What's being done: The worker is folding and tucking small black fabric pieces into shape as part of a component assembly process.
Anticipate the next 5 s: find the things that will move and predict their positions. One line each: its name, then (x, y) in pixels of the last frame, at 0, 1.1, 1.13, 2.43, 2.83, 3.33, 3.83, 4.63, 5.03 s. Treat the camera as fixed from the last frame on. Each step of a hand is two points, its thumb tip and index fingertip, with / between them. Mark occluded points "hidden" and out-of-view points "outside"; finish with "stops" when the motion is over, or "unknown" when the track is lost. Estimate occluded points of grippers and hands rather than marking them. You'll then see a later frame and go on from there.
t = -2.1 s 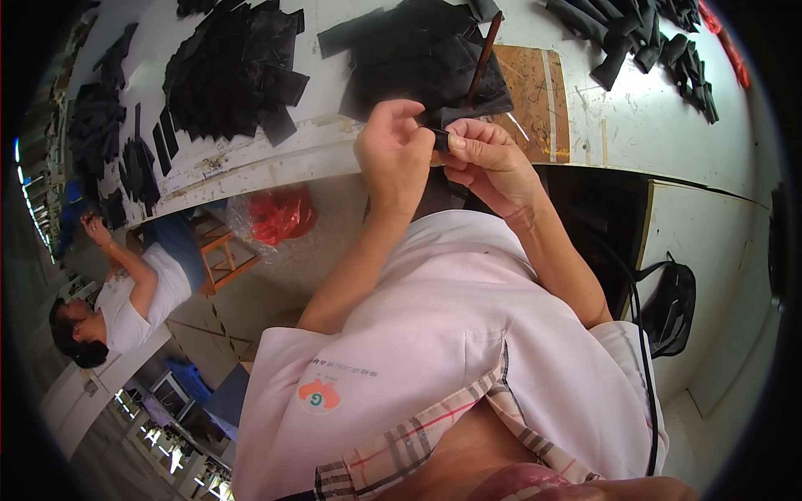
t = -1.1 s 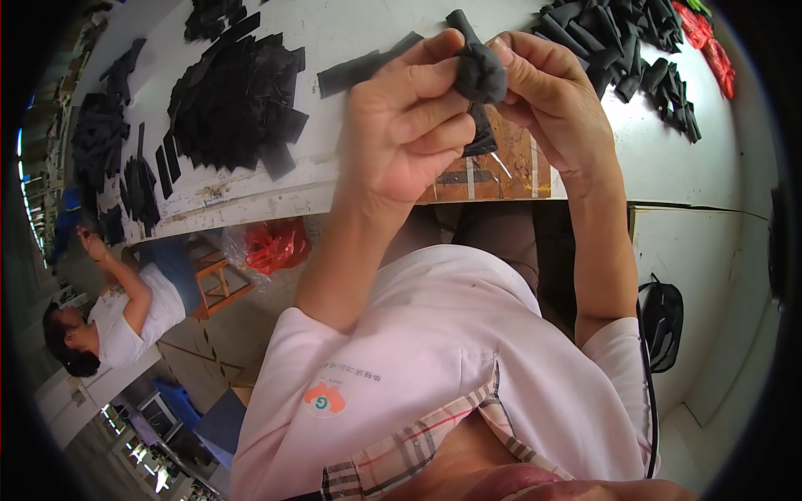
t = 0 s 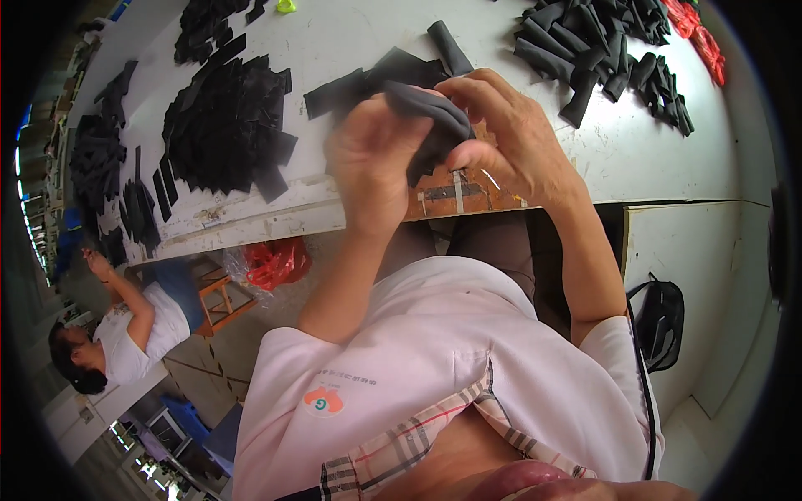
black fabric sleeve: (432, 110) (466, 122) (466, 123) hidden hidden hidden hidden hidden hidden
black fabric sleeve: (333, 94) (333, 94) (333, 94) (348, 102) (425, 192) (436, 225) (436, 229) (437, 186) (439, 185)
left hand: (427, 121)/(424, 101) (468, 118)/(465, 106) (456, 112)/(460, 103) (345, 122)/(349, 104) (386, 198)/(402, 168) (419, 213)/(420, 208) (417, 221)/(420, 212) (425, 197)/(421, 182) (422, 190)/(422, 167)
right hand: (456, 119)/(463, 102) (450, 147)/(454, 144) (448, 145)/(454, 143) (420, 179)/(425, 175) (432, 194)/(456, 194) (448, 232)/(445, 217) (446, 225)/(443, 214) (447, 183)/(446, 180) (450, 169)/(448, 186)

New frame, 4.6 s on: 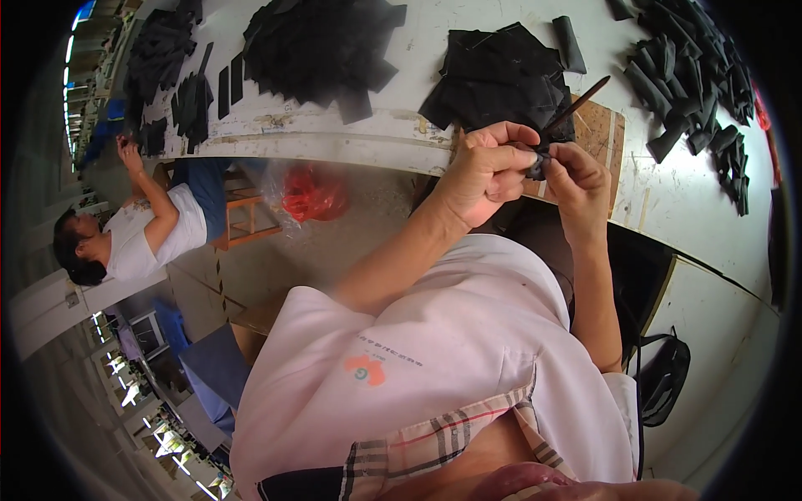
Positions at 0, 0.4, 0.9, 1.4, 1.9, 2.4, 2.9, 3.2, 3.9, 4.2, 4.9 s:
black fabric sleeve: (538, 160) (542, 159) (572, 135) (572, 98) (563, 93) (572, 101) (567, 89) (580, 92) (547, 93) (697, 57) hidden
left hand: (531, 163)/(530, 148) (527, 157)/(533, 136) (555, 120)/(559, 104) (548, 75)/(570, 72) (547, 85)/(552, 74) (572, 103)/(571, 68) (578, 94)/(580, 81) (600, 118)/(596, 103) (537, 67)/(544, 63) (485, 49)/(476, 33) (466, 83)/(469, 79)
right hand: (547, 161)/(547, 158) (559, 148)/(551, 163) (598, 124)/(586, 131) (589, 86)/(581, 109) (577, 89)/(572, 114) (574, 97)/(566, 113) (552, 124)/(573, 128) (557, 125)/(555, 133) (542, 133)/(562, 137) (670, 70)/(632, 84) (517, 131)/(521, 119)

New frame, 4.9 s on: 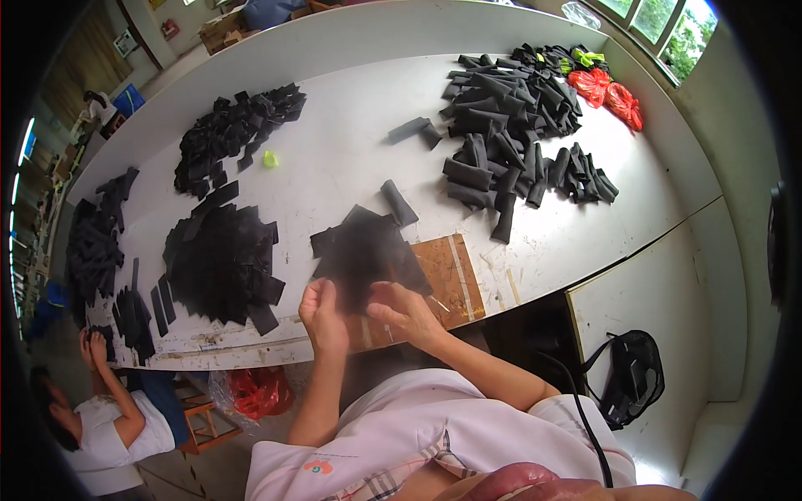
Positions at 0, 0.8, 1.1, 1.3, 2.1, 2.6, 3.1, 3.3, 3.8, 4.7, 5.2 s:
black fabric sleeve: (352, 283) (384, 320) (393, 321) (389, 297) (388, 299) (387, 322) (386, 330) (396, 314) (385, 261) (406, 265) (386, 265)
left hand: (329, 282)/(330, 278) (360, 294)/(371, 289) (368, 306)/(372, 302) (375, 309)/(373, 303) (379, 300)/(376, 286) (379, 334)/(382, 295) (378, 349)/(381, 296) (384, 332)/(385, 288) (357, 263)/(376, 240) (395, 266)/(391, 254) (389, 270)/(388, 257)
right hand: (370, 304)/(376, 290) (401, 319)/(419, 310) (408, 321)/(422, 308) (399, 300)/(408, 283) (399, 302)/(400, 305) (397, 308)/(405, 321) (393, 311)/(399, 319) (405, 299)/(404, 309) (397, 240)/(401, 257) (408, 250)/(406, 253) (398, 282)/(411, 280)

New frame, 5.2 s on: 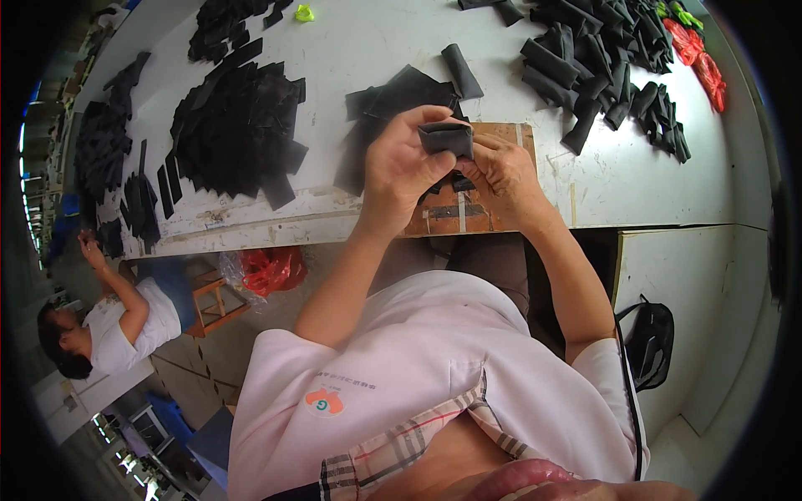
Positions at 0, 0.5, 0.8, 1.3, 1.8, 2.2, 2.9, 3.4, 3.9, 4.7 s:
black fabric sleeve: (447, 139) (475, 141) (472, 144) (473, 146) (444, 140) (438, 146) hidden hidden hidden hidden
black fabric sleeve: hidden hidden hidden hidden hidden hidden (406, 93) (363, 107) (436, 182) (478, 198)
left hand: (455, 147)/(456, 128) (481, 151)/(479, 139) (469, 141)/(478, 132) (484, 151)/(478, 143) (412, 123)/(425, 113) (409, 127)/(419, 120) (416, 104)/(414, 92) (371, 115)/(365, 96) (400, 176)/(416, 153) (462, 205)/(440, 195)
right hand: (455, 164)/(471, 166) (458, 171)/(466, 175) (459, 161)/(470, 161) (460, 171)/(465, 172) (458, 165)/(473, 164) (453, 173)/(465, 170) (543, 110)/(511, 128) (435, 195)/(434, 200) (465, 202)/(461, 192) (465, 200)/(482, 203)

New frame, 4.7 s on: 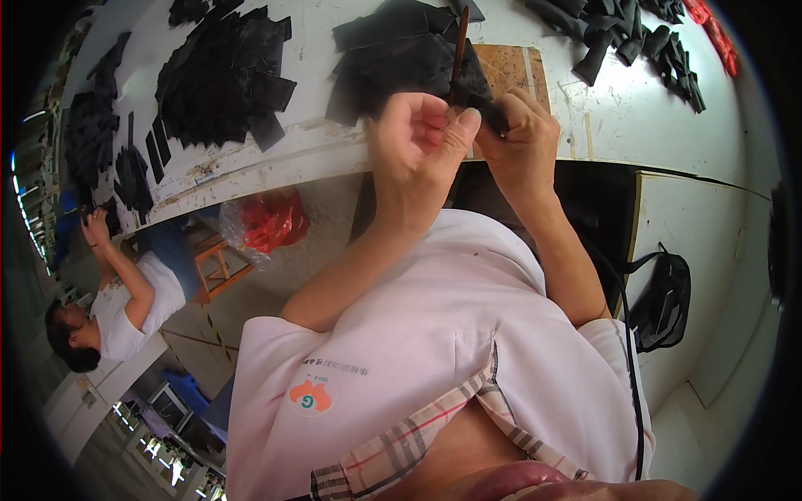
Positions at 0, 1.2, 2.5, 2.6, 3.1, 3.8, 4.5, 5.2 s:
black fabric sleeve: (486, 115) (465, 116) (452, 27) (450, 28) (471, 53) (479, 56) (436, 56) hidden
left hand: (468, 115)/(442, 109) (457, 136)/(455, 110) (409, 17)/outside (414, 14)/(441, 4) (457, 48)/(448, 22) (484, 69)/(482, 55) (391, 34)/(403, 29) (384, 2)/(372, 1)
right hand: (471, 118)/(491, 121) (471, 134)/(477, 134) outside/(477, 29) (477, 7)/(472, 41) (476, 43)/(473, 63) (460, 88)/(473, 96) (448, 93)/(469, 91) (521, 90)/(503, 100)

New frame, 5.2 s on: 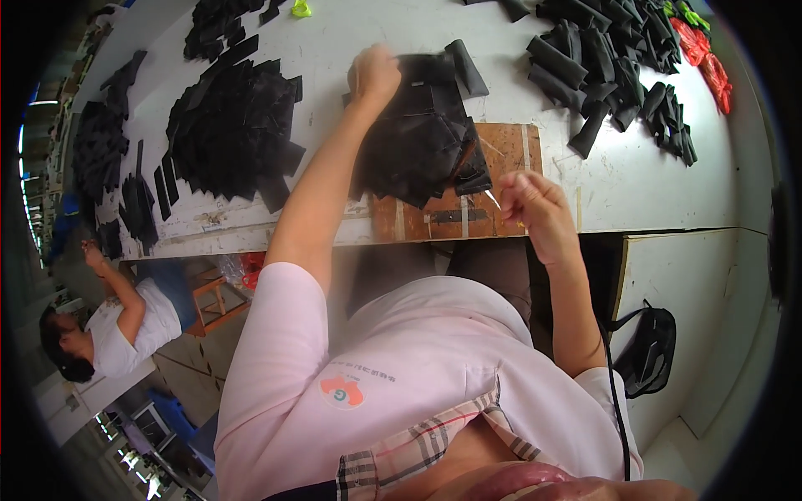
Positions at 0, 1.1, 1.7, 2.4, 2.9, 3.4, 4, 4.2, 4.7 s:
black fabric sleeve: (407, 73) (452, 256) (459, 210) (455, 208) (476, 197) (461, 138) (458, 134) (439, 135) (460, 137)
left hand: (398, 66)/(387, 64) (437, 228)/(440, 222) (448, 210)/(447, 206) (432, 199)/(435, 185) (454, 205)/(461, 188) (431, 130)/(449, 128) (442, 139)/(449, 119) (428, 150)/(431, 131) (471, 151)/(471, 136)
right hand: (520, 177)/(503, 185) (458, 256)/(454, 239) (460, 216)/(464, 205) (467, 206)/(466, 213) (489, 195)/(485, 200) (475, 127)/(472, 152) (471, 165)/(483, 143) (454, 172)/(481, 165) (455, 186)/(478, 165)

